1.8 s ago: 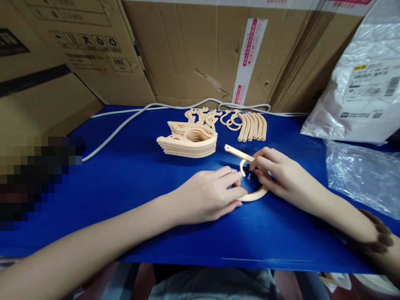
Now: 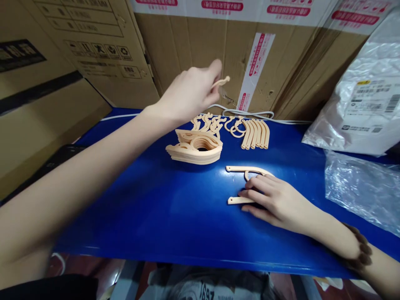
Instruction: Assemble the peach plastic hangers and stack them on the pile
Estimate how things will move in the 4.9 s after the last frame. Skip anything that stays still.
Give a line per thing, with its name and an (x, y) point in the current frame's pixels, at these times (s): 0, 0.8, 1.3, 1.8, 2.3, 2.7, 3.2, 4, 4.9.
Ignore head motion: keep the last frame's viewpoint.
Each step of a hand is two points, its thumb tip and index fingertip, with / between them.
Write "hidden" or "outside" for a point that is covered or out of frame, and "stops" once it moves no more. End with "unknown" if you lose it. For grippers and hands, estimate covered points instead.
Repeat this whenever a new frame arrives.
peach folding plastic hanger: (258, 182) (266, 173) (268, 173) (265, 175) (265, 176) (264, 175) (260, 179) (259, 179) (270, 190)
small peach hanger end clip: (219, 83) (226, 185) (230, 186) (230, 193) (229, 194) (229, 194) hidden hidden (174, 179)
left hand: (217, 88)/(219, 86) (228, 187)/(222, 192) (227, 188)/(224, 194) (235, 198)/(222, 193) (237, 200)/(225, 194) (236, 199)/(221, 193) (233, 196)/(218, 196) (236, 202)/(220, 203) (211, 213)/(203, 214)
right hand: (245, 207)/(240, 200) (249, 193)/(245, 189) (249, 194)/(242, 185) (246, 197)/(239, 190) (248, 199)/(240, 191) (247, 198)/(241, 190) (247, 201)/(239, 194) (249, 205)/(239, 196) (281, 166)/(266, 156)

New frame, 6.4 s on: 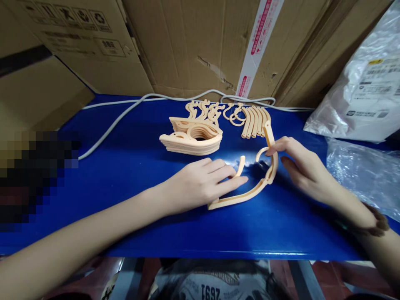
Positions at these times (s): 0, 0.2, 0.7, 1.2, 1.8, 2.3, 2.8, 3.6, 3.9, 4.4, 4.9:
peach folding plastic hanger: (261, 180) (261, 181) (261, 179) (256, 181) (242, 199) (228, 192) (225, 185) (226, 186) (231, 184) (231, 170) (233, 168)
small peach hanger end clip: (239, 170) (236, 173) (240, 166) (235, 171) (234, 178) (239, 174) (235, 168) (236, 170) hidden hidden hidden
small peach hanger end clip: hidden hidden hidden hidden hidden hidden hidden hidden (247, 112) (264, 154) (268, 170)
left hand: (228, 178)/(242, 178) (221, 178)/(242, 179) (230, 188)/(242, 174) (225, 179)/(239, 175) (235, 187)/(234, 173) (231, 181)/(236, 177) (225, 174)/(230, 172) (223, 174)/(233, 171) (249, 208)/(243, 189) (246, 187)/(241, 183) (241, 182)/(237, 186)
right hand: (283, 155)/(268, 157) (269, 164)/(265, 159) (265, 163)/(263, 156) (261, 175)/(253, 166) (251, 217)/(244, 192) (246, 205)/(234, 201) (245, 142)/(240, 139) unknown

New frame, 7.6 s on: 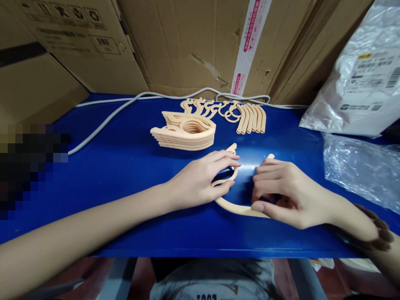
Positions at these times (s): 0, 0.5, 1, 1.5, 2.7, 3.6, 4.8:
peach folding plastic hanger: (231, 188) (236, 186) (230, 184) (233, 178) (248, 165) (236, 118) (188, 122)
small peach hanger end clip: (270, 167) (254, 175) (250, 170) (245, 165) (233, 175) (209, 135) hidden
left hand: (233, 180)/(242, 168) (235, 176)/(240, 162) (234, 180)/(239, 165) (218, 167)/(240, 164) (237, 182)/(244, 146) (225, 149)/(229, 86) (182, 134)/(189, 106)
right hand: (250, 205)/(267, 210) (256, 178)/(262, 166) (250, 205)/(245, 206) (254, 170)/(251, 169) (258, 161)/(262, 168) (292, 130)/(263, 151) (246, 182)/(236, 162)

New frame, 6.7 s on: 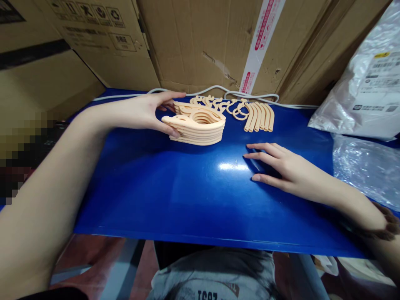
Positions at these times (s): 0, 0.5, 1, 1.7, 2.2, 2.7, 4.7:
left hand: (182, 135)/(185, 95) (183, 137)/(187, 93) (182, 139)/(189, 92) (207, 134)/(199, 48) (244, 180)/(250, 161) (243, 179)/(249, 162) (245, 181)/(253, 159)
right hand: (254, 178)/(243, 159) (254, 177)/(243, 158) (257, 171)/(246, 156) (258, 170)/(245, 155) (267, 135)/(264, 119) (262, 128)/(261, 119) unknown

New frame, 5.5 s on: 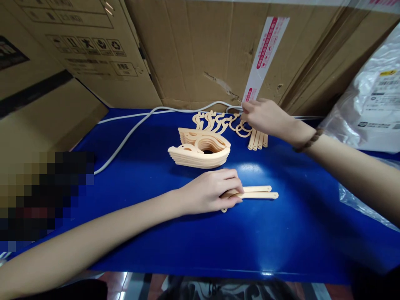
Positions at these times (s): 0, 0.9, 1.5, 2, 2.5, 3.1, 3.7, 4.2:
curved peach hanger arm: (249, 196) (261, 214) (271, 218) (266, 205) (266, 210) (263, 208) (262, 202) (212, 190)
curved peach hanger arm: (246, 189) (260, 202) (267, 201) (262, 195) (262, 200) (262, 196) (270, 212) (270, 212)
peach hanger hook: (243, 127) (243, 124) (260, 166) (259, 159) (254, 167) (254, 169) (261, 164) (264, 163)
left hand: (241, 198)/(240, 199) (250, 207)/(246, 206) (258, 207)/(253, 204) (254, 197)/(250, 194) (250, 203)/(252, 196) (248, 201)/(241, 193) (257, 200)/(253, 192) (237, 192)/(230, 195)
right hand: (245, 115)/(246, 121) (249, 124)/(257, 127) (264, 173)/(265, 173) (262, 166)/(263, 167) (260, 173)/(261, 174) (256, 175)/(256, 174) (259, 172)/(262, 171) (259, 174)/(262, 156)

